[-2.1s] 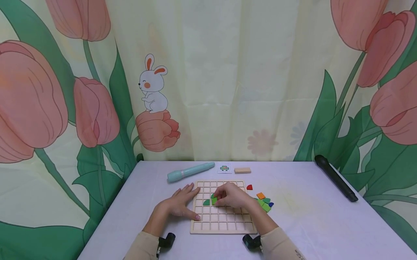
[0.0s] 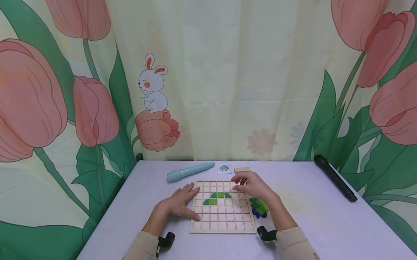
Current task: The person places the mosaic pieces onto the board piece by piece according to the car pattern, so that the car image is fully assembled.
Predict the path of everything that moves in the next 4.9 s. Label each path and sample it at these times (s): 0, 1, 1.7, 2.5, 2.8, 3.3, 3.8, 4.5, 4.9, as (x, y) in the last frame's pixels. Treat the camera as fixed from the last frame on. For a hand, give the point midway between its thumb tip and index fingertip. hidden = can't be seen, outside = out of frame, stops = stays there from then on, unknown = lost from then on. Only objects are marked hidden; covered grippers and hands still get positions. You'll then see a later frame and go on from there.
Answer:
orange square tile: (261, 196) (261, 196) (259, 195) (258, 193) (258, 192) (256, 187) (246, 184) (233, 187) (226, 195)
right hand: (234, 186) (258, 191) (261, 196) (260, 195) (260, 194) (257, 187) (246, 184) (234, 186) (227, 193)

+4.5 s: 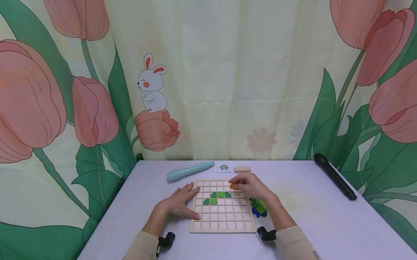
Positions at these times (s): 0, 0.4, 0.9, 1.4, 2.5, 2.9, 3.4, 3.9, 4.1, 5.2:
orange square tile: (233, 186) (226, 194) (222, 199) stops
right hand: (234, 185) (227, 193) (223, 198) (222, 200) (222, 203) (223, 197) (232, 184) (244, 180) (247, 181) (250, 189)

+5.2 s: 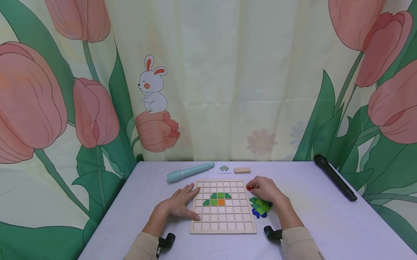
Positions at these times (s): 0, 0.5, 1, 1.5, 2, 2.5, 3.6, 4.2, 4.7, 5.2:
red quarter-circle tile: (250, 188) (251, 187) (249, 184) (240, 186) (232, 192) (229, 198) (228, 201) stops
right hand: (251, 190) (252, 192) (249, 186) (239, 185) (232, 191) (228, 198) (229, 203) (235, 191) (246, 191) (253, 196)

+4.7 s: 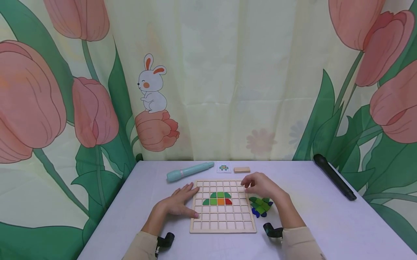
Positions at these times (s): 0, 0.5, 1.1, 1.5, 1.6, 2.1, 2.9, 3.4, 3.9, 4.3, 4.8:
dark green quarter-circle tile: (253, 199) (253, 199) (252, 198) (251, 196) (250, 196) (251, 193) (239, 193) (235, 196) (235, 199) stops
right hand: (245, 190) (253, 195) (254, 200) (253, 199) (253, 199) (253, 197) (240, 194) (236, 197) (235, 200) stops

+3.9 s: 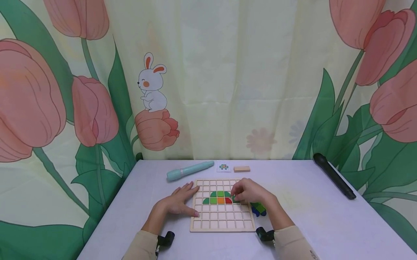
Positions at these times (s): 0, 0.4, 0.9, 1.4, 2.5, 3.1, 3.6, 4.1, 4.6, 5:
dark green quarter-circle tile: (254, 205) (254, 205) (254, 205) (254, 205) (254, 204) (254, 203) (253, 201) (247, 186) (238, 184) (234, 184)
right hand: (235, 200) (236, 201) (237, 201) (249, 198) (256, 206) (256, 206) (255, 204) (247, 187) (237, 186) (235, 186)

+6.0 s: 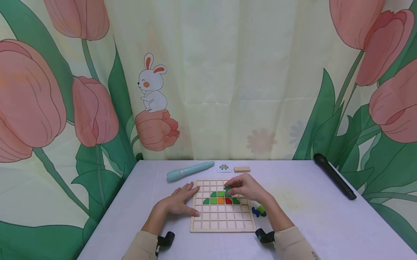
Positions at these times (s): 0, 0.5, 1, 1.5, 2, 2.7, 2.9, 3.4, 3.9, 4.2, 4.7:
dark green quarter-circle tile: (227, 188) (219, 195) (212, 198) (208, 201) (207, 202) (206, 206) stops
right hand: (228, 190) (220, 196) (213, 200) (210, 203) (209, 203) (207, 208) (207, 208) (207, 210) (211, 203) (219, 196) (236, 189)

